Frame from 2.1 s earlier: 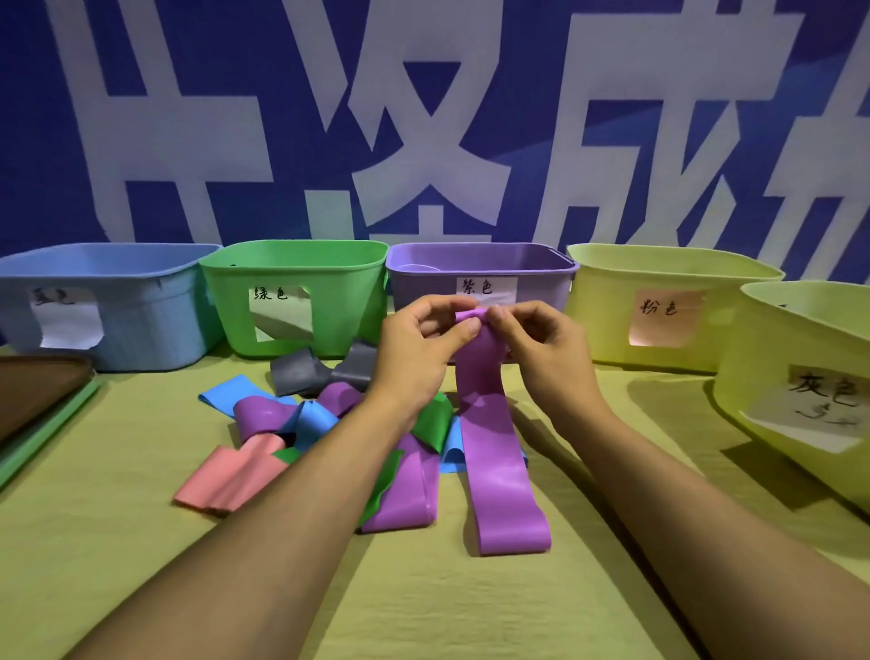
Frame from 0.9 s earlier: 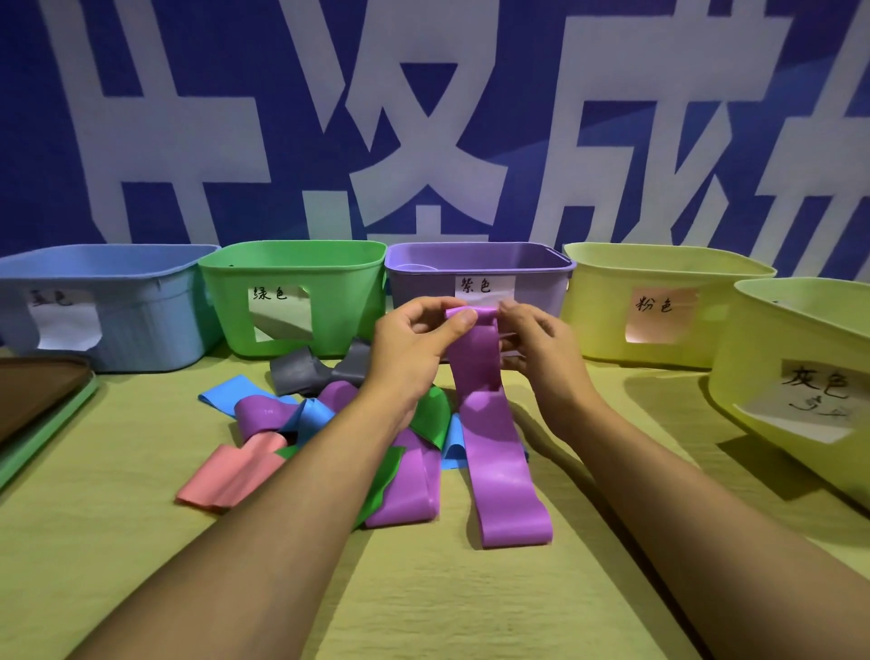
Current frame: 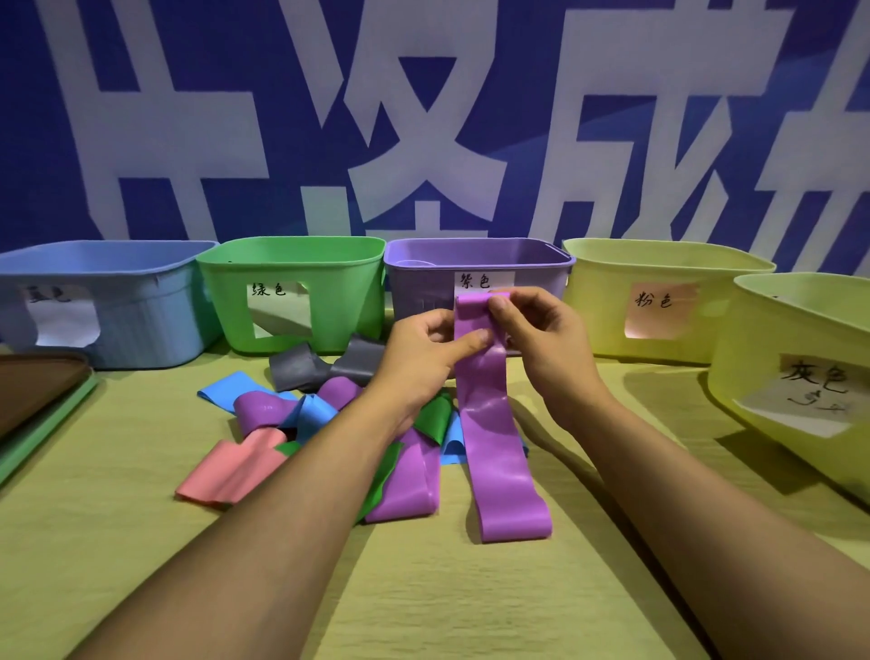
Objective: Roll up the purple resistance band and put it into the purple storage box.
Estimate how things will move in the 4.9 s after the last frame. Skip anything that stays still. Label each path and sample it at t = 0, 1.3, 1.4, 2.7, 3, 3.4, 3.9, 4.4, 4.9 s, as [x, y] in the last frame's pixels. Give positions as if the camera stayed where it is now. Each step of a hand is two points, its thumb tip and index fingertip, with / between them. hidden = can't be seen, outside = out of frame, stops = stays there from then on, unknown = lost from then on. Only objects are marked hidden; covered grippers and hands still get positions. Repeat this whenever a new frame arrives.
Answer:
purple resistance band: [488, 419] [492, 428] [492, 428] [501, 428] stops
left hand: [488, 339]/[484, 321] [464, 293]/[472, 319] [460, 293]/[469, 317] [481, 340]/[473, 323] [478, 332]/[470, 318] [475, 332]/[467, 319] [467, 311]/[472, 315] [469, 321]/[472, 341] [473, 325]/[474, 335]
right hand: [498, 303]/[491, 298] [469, 322]/[471, 337] [471, 321]/[471, 330] [486, 317]/[479, 319] [488, 322]/[481, 316] [485, 325]/[480, 313] [484, 327]/[481, 312] [478, 329]/[469, 315] [490, 314]/[476, 320]

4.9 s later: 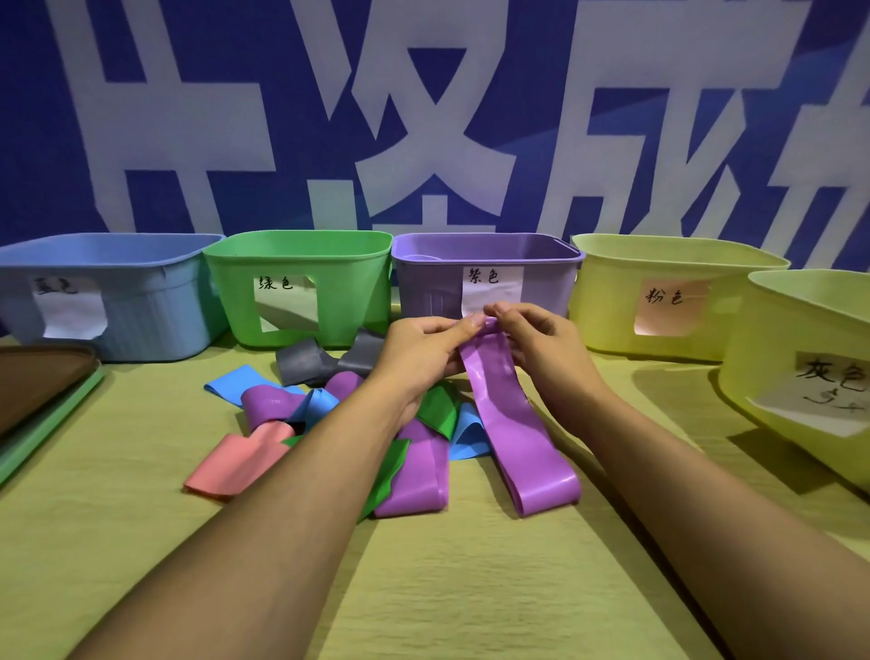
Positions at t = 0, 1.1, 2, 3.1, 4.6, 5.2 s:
purple resistance band: [511, 419] [498, 406] [494, 395] [487, 375] [482, 350] [470, 345]
left hand: [482, 320]/[483, 330] [489, 344]/[478, 321] [488, 328]/[482, 327] [479, 309]/[482, 333] [477, 290]/[480, 321] [474, 298]/[469, 326]
right hand: [499, 309]/[484, 315] [494, 323]/[483, 329] [497, 304]/[488, 341] [486, 324]/[481, 319] [490, 316]/[483, 311] [480, 333]/[479, 310]

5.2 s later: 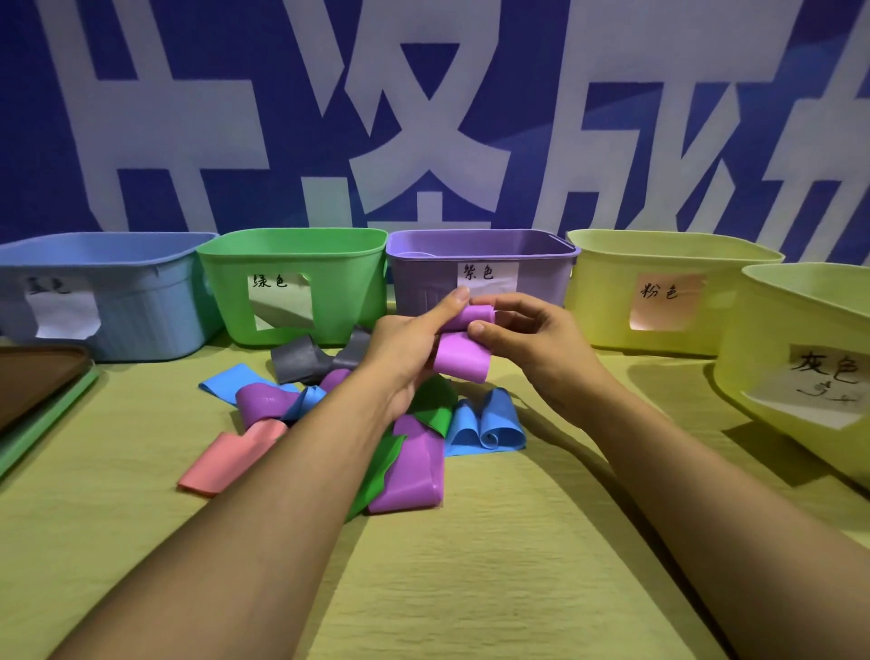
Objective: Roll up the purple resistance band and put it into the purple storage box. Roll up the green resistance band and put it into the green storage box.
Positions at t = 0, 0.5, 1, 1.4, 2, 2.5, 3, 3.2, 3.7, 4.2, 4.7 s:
purple resistance band: [465, 342] [484, 341] [475, 334] [468, 327] [475, 329] [473, 311] [461, 298] [446, 282] [478, 241] hidden hidden
left hand: [468, 294]/[464, 323] [487, 315]/[484, 319] [480, 334]/[474, 313] [463, 284]/[464, 325] [476, 318]/[477, 323] [475, 304]/[472, 305] [461, 298]/[458, 301] [443, 281]/[438, 278] [489, 216]/[471, 225] [494, 214]/[475, 217] [458, 226]/[444, 208]
right hand: [474, 329]/[473, 306] [500, 284]/[488, 340] [489, 305]/[480, 333] [479, 319]/[472, 317] [489, 307]/[480, 328] [488, 304]/[477, 310] [479, 305]/[477, 308] [492, 292]/[486, 293] [495, 297]/[503, 288] [483, 310]/[493, 297] [471, 323]/[480, 298]

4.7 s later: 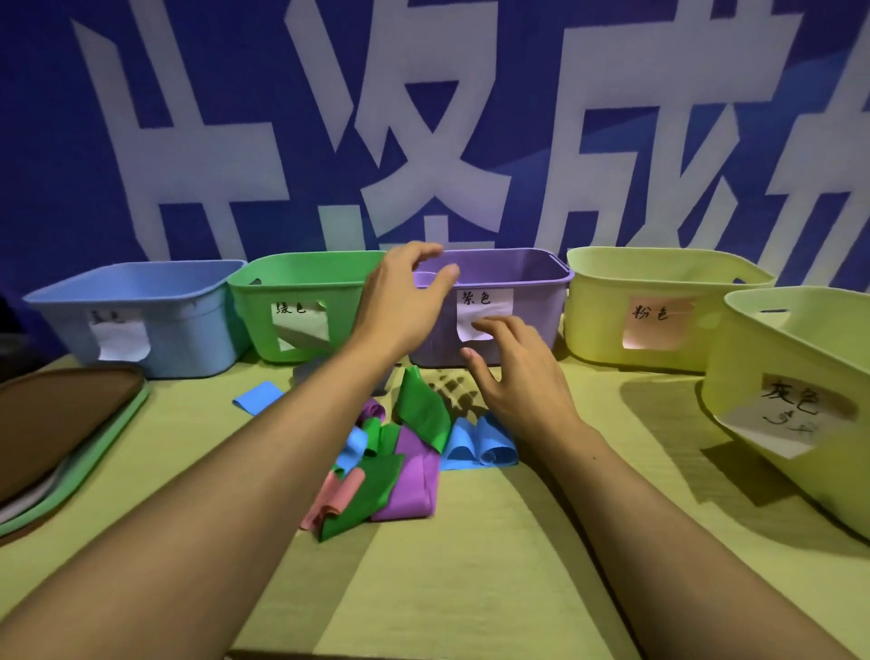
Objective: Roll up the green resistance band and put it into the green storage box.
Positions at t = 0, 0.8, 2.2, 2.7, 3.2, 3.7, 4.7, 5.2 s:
green resistance band: [421, 410] [412, 411] [449, 325] [471, 280] [490, 289] [471, 369] [480, 398] [434, 429]
left hand: [451, 265]/[441, 246] [416, 358]/[405, 373] [431, 198]/[437, 169] [462, 206]/[466, 195] [453, 403]/[448, 402] [345, 366]/[377, 357] [435, 267]/[451, 253] [433, 236]/[447, 251]
right hand: [465, 350]/[476, 325] [431, 411]/[431, 397] [454, 148]/[461, 148] [461, 66]/[462, 71] [555, 73]/[554, 90] [603, 350]/[606, 343] [454, 281]/[449, 309] [440, 275]/[440, 261]

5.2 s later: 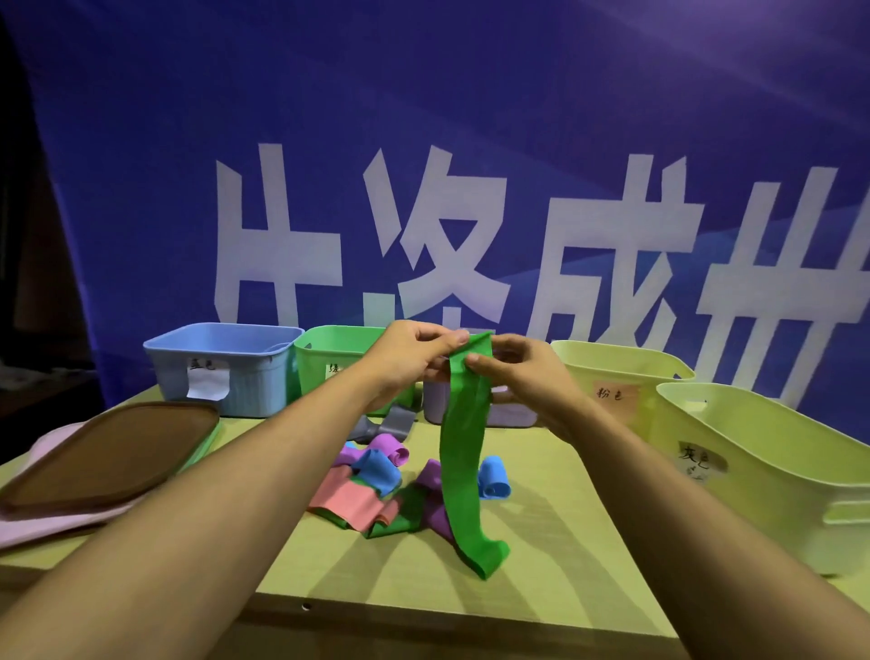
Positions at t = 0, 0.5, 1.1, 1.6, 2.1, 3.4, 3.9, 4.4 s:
green resistance band: [462, 449] [488, 404] [493, 482] [476, 504] stops
left hand: [466, 335]/[472, 343] [478, 269]/[484, 302] [480, 339]/[485, 346] [472, 374]/[475, 387] [462, 395]/[464, 395] [463, 396]/[463, 399] [462, 396]/[461, 402] [466, 409]/[463, 398]
right hand: [469, 358]/[468, 349] [490, 275]/[486, 290] [490, 330]/[484, 336] [481, 382]/[475, 383] [476, 386]/[470, 401] [470, 403]/[466, 394] [471, 395]/[467, 392] [470, 393]/[465, 409]

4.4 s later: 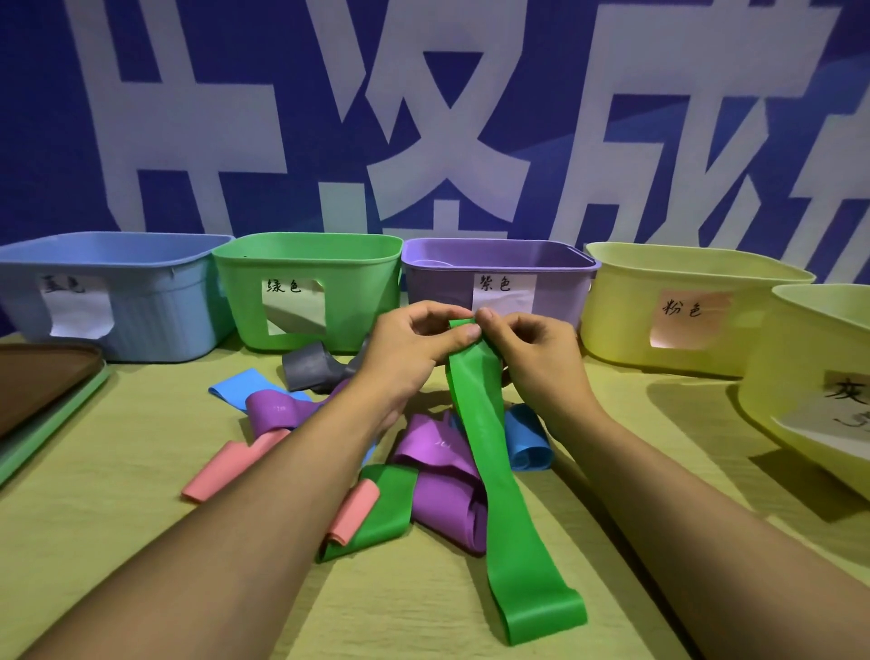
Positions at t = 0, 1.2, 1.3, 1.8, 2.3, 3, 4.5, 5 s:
green resistance band: [499, 476] [501, 446] [501, 445] [502, 445] [498, 433] [497, 424] [489, 400] [487, 391]
left hand: [477, 336]/[471, 320] [458, 316]/[459, 308] [462, 321]/[460, 309] [471, 341]/[466, 315] [464, 309]/[475, 327] [472, 337]/[471, 318] [481, 341]/[476, 321] [470, 314]/[476, 333]
right hand: [483, 311]/[475, 335] [479, 316]/[478, 322] [481, 314]/[478, 321] [485, 312]/[480, 320] [491, 318]/[481, 306] [485, 311]/[476, 334] [485, 313]/[475, 331] [482, 320]/[473, 317]

